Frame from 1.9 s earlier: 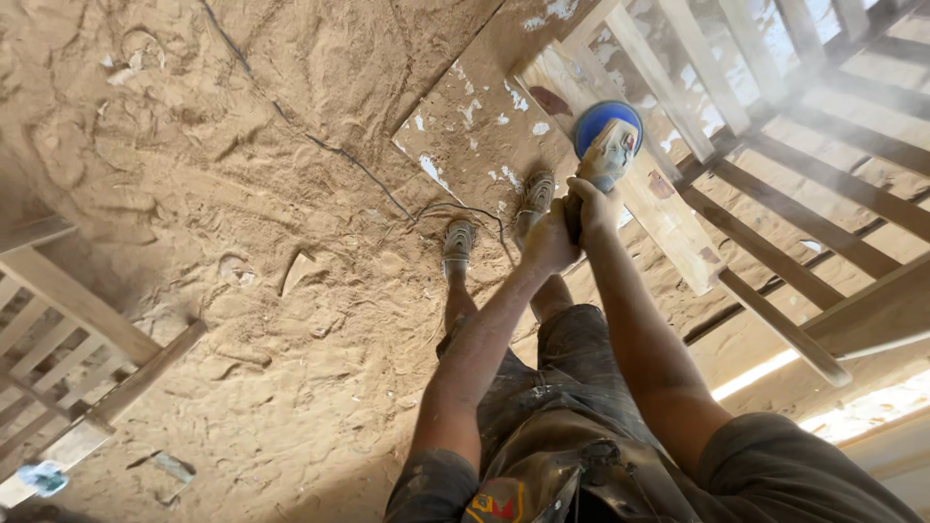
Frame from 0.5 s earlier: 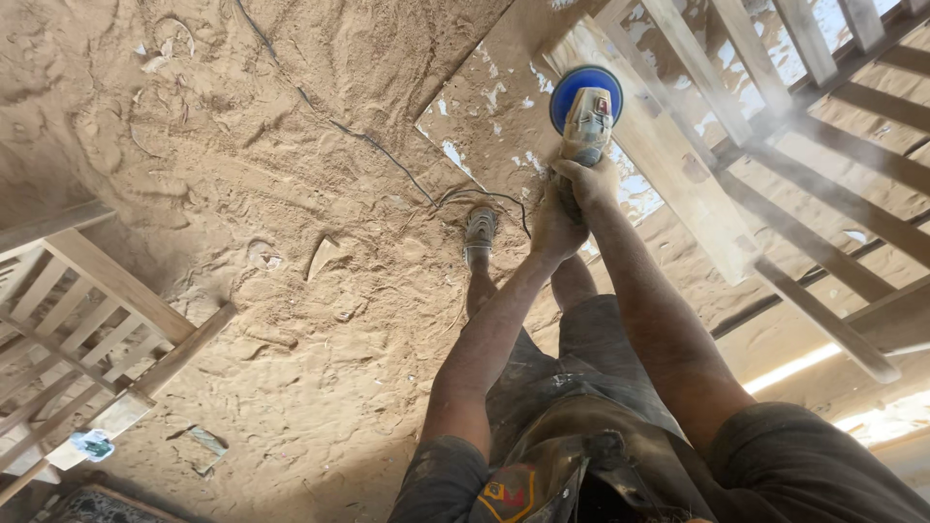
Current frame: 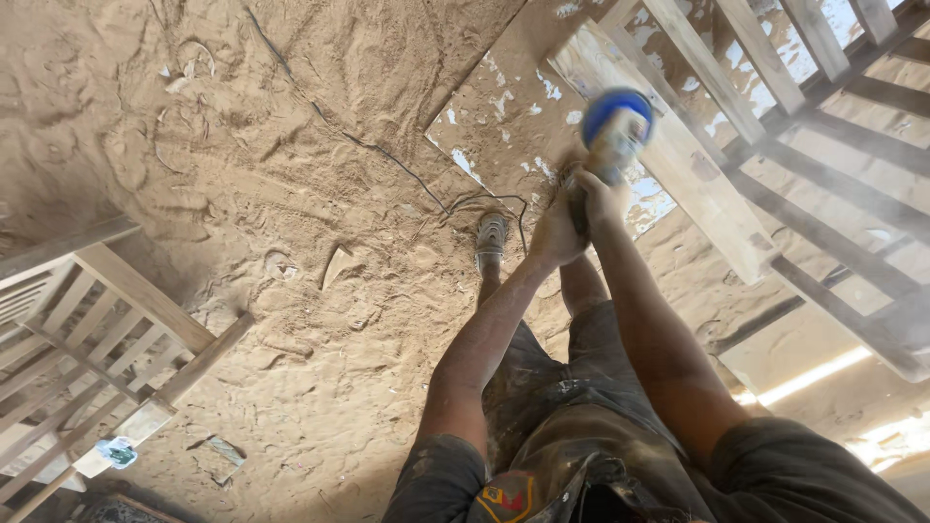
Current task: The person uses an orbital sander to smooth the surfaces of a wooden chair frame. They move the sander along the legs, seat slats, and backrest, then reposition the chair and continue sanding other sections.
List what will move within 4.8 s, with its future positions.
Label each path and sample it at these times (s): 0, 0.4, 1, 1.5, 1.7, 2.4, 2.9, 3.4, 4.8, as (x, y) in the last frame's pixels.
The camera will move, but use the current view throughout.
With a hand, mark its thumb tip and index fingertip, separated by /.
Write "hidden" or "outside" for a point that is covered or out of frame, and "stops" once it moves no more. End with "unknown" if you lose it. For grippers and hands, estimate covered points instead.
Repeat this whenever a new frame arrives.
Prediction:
electric sander with blue disc: (610, 150) (592, 153) (595, 133) (585, 118) (631, 146) (614, 136) (614, 154) (681, 221) (674, 232)
left hand: (597, 221)/(574, 191) (601, 231)/(574, 203) (601, 216)/(575, 189) (598, 197)/(573, 169) (612, 225)/(591, 197) (609, 222)/(590, 187) (602, 230)/(578, 199) (652, 287)/(636, 255) (636, 298)/(624, 264)
right hand: (573, 154)/(585, 145) (564, 182)/(580, 172) (570, 161)/(586, 154) (568, 146)/(585, 140) (604, 170)/(619, 166) (590, 167)/(604, 166) (589, 184)/(603, 180) (653, 240)/(666, 236) (650, 255)/(655, 248)

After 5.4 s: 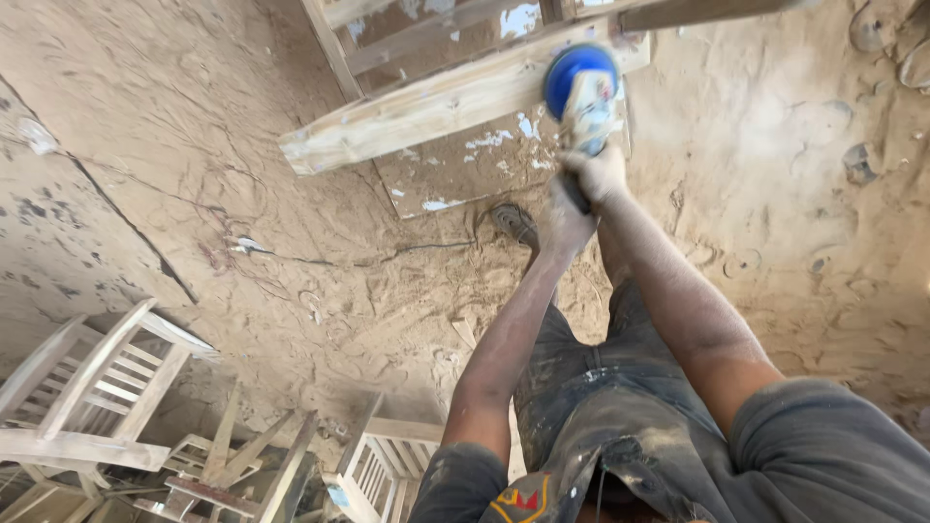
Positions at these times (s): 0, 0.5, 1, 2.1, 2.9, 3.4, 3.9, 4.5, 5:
electric sander with blue disc: (587, 116) (585, 77) (591, 88) (640, 118) (630, 117) (660, 111) (644, 117) (560, 107) (551, 122)
left hand: (595, 198)/(558, 174) (589, 171)/(554, 139) (577, 186)/(551, 151) (661, 204)/(614, 182) (696, 190)/(648, 173) (698, 202)/(648, 182) (650, 211)/(607, 190) (583, 191)/(543, 175) (578, 206)/(546, 176)
right hand: (559, 157)/(574, 142) (558, 115)/(569, 103) (559, 123)/(570, 114) (620, 161)/(628, 142) (632, 165)/(640, 131) (649, 156)/(643, 139) (616, 159)/(626, 145) (539, 151)/(552, 131) (532, 167)/(544, 148)

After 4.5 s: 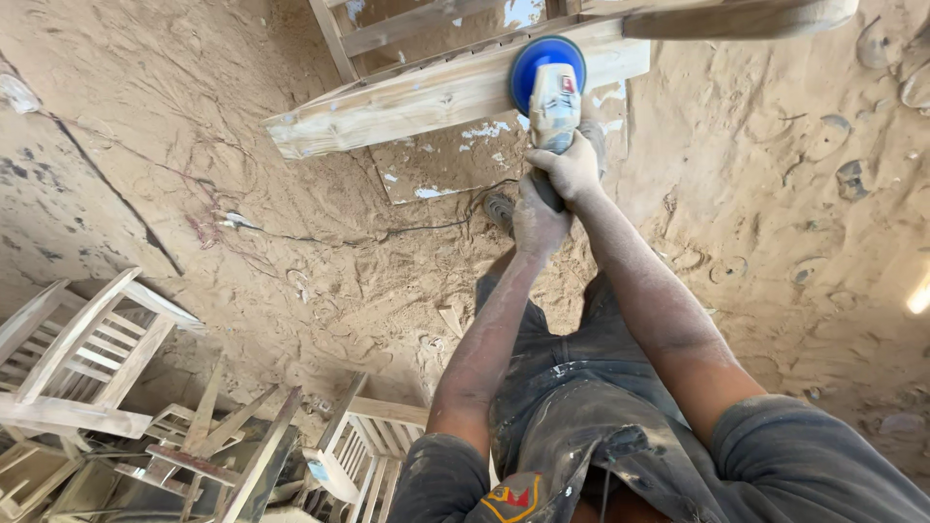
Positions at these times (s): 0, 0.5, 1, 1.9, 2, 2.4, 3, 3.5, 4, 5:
electric sander with blue disc: (554, 109) (544, 124) (488, 126) (337, 185) (352, 180) (463, 156) (450, 168) (567, 144) (606, 127) (453, 170)
left hand: (571, 195)/(533, 176) (565, 209)/(536, 177) (500, 210)/(470, 181) (407, 228)/(378, 224) (420, 226)/(390, 218) (485, 237)/(456, 209) (499, 236)/(471, 213) (561, 229)/(540, 206) (616, 212)/(595, 180) (481, 245)/(451, 224)
right hand: (530, 152)/(545, 132) (522, 167)/(536, 149) (465, 163)/(478, 145) (341, 223)/(356, 200) (350, 223)/(365, 199) (438, 196)/(456, 178) (439, 214)/(454, 188) (535, 183)/(550, 175) (577, 170)/(591, 157) (431, 212)/(452, 192)

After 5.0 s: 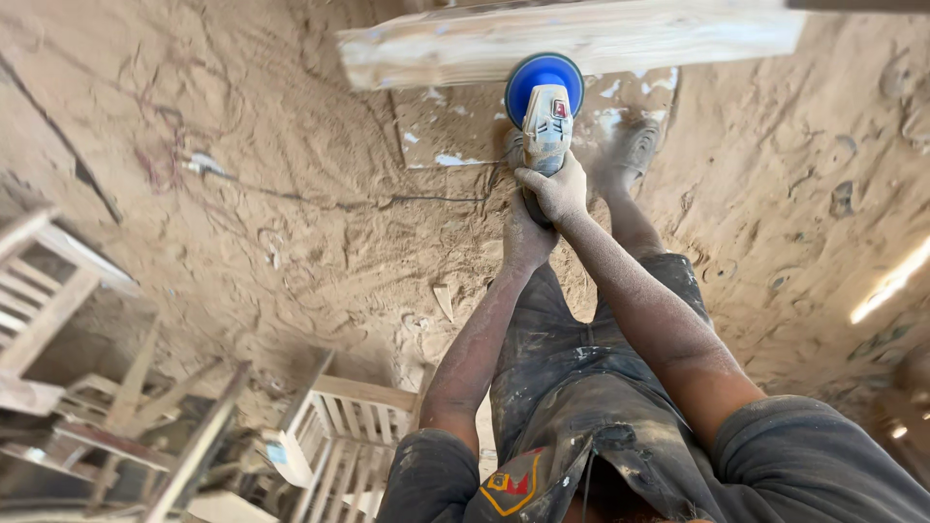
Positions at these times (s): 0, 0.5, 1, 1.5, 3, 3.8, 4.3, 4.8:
electric sander with blue disc: (548, 129) (359, 72) (652, 29) (619, 59) (826, 130) outside outside outside
left hand: (560, 218)/(525, 191) (425, 144)/(409, 145) (652, 143)/(623, 120) (631, 168)/(606, 144) (752, 202)/(737, 164) outside/(907, 232) (901, 267)/(913, 252) (867, 261)/(826, 208)
right hand: (521, 173)/(542, 153) (343, 115)/(384, 108) (615, 50)/(621, 59) (588, 104)/(604, 100) (811, 150)/(808, 131) outside (906, 172)/outside outside

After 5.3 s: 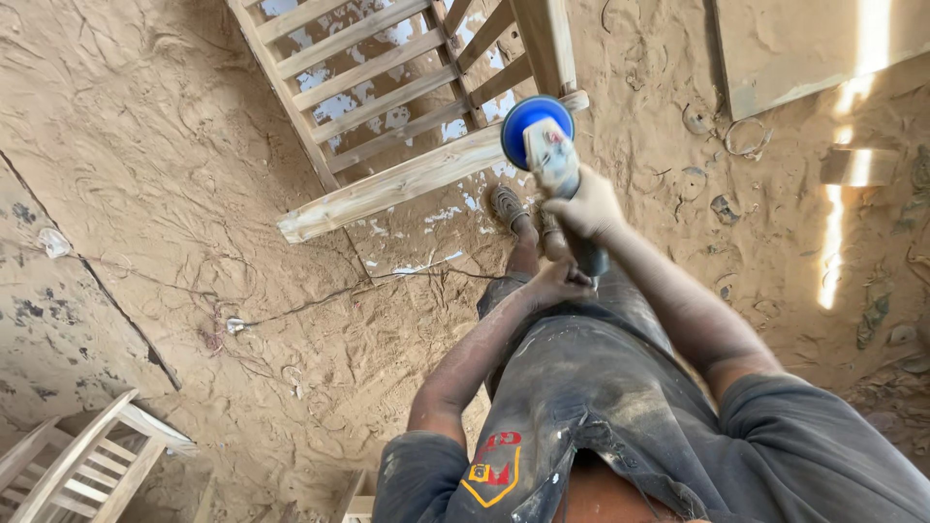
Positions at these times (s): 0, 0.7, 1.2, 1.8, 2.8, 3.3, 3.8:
electric sander with blue disc: (554, 164) (644, 134) outside outside (528, 47) (548, 48) outside
black power cord: (421, 272) (457, 309) (527, 370) (650, 217) (776, 68) (752, 102) (749, 109)
left hand: (599, 293)/(591, 272) (460, 306)/(450, 303) (529, 361)/(528, 371) (725, 218)/(736, 232) (791, 56)/(814, 49) (767, 92)/(780, 91) (760, 89)/(772, 92)
right hand: (547, 205)/(557, 177) (641, 131)/(624, 145) outside outside (566, 38)/(534, 28) (592, 34)/(555, 20) outside

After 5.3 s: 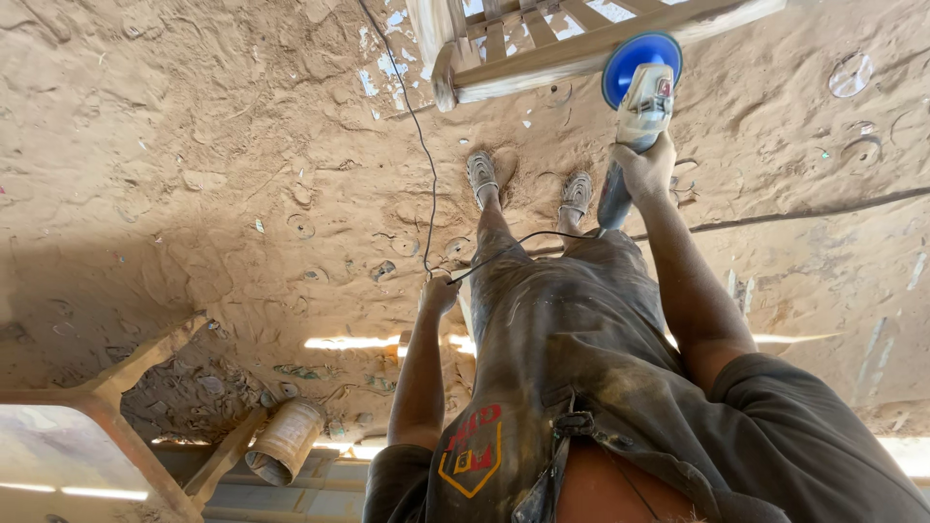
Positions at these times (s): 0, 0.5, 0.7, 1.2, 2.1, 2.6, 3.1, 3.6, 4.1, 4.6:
electric sander with blue disc: (642, 113) (532, 140) (590, 131) (720, 84) (697, 94) (605, 132) (700, 102) (539, 99) (524, 98) (634, 103)
black power cord: (446, 283) (453, 295) (453, 294) (463, 273) (470, 278) (471, 283) (463, 279) (432, 254) (422, 266) (420, 237)
left hand: (465, 275)/(458, 283) (471, 289)/(464, 296) (472, 287)/(462, 295) (483, 269)/(471, 276) (489, 277)/(478, 279) (487, 279)/(480, 283) (479, 274)/(475, 276) (450, 246)/(446, 251) (440, 258)/(437, 269) (441, 232)/(433, 239)
right hand: (617, 145)/(632, 125) (542, 176)/(557, 147) (588, 169)/(603, 148) (691, 113)/(698, 94) (672, 132)/(681, 109) (601, 168)/(614, 138) (670, 139)/(675, 121) (533, 128)/(545, 115) (518, 133)/(535, 111) (620, 137)/(627, 127)

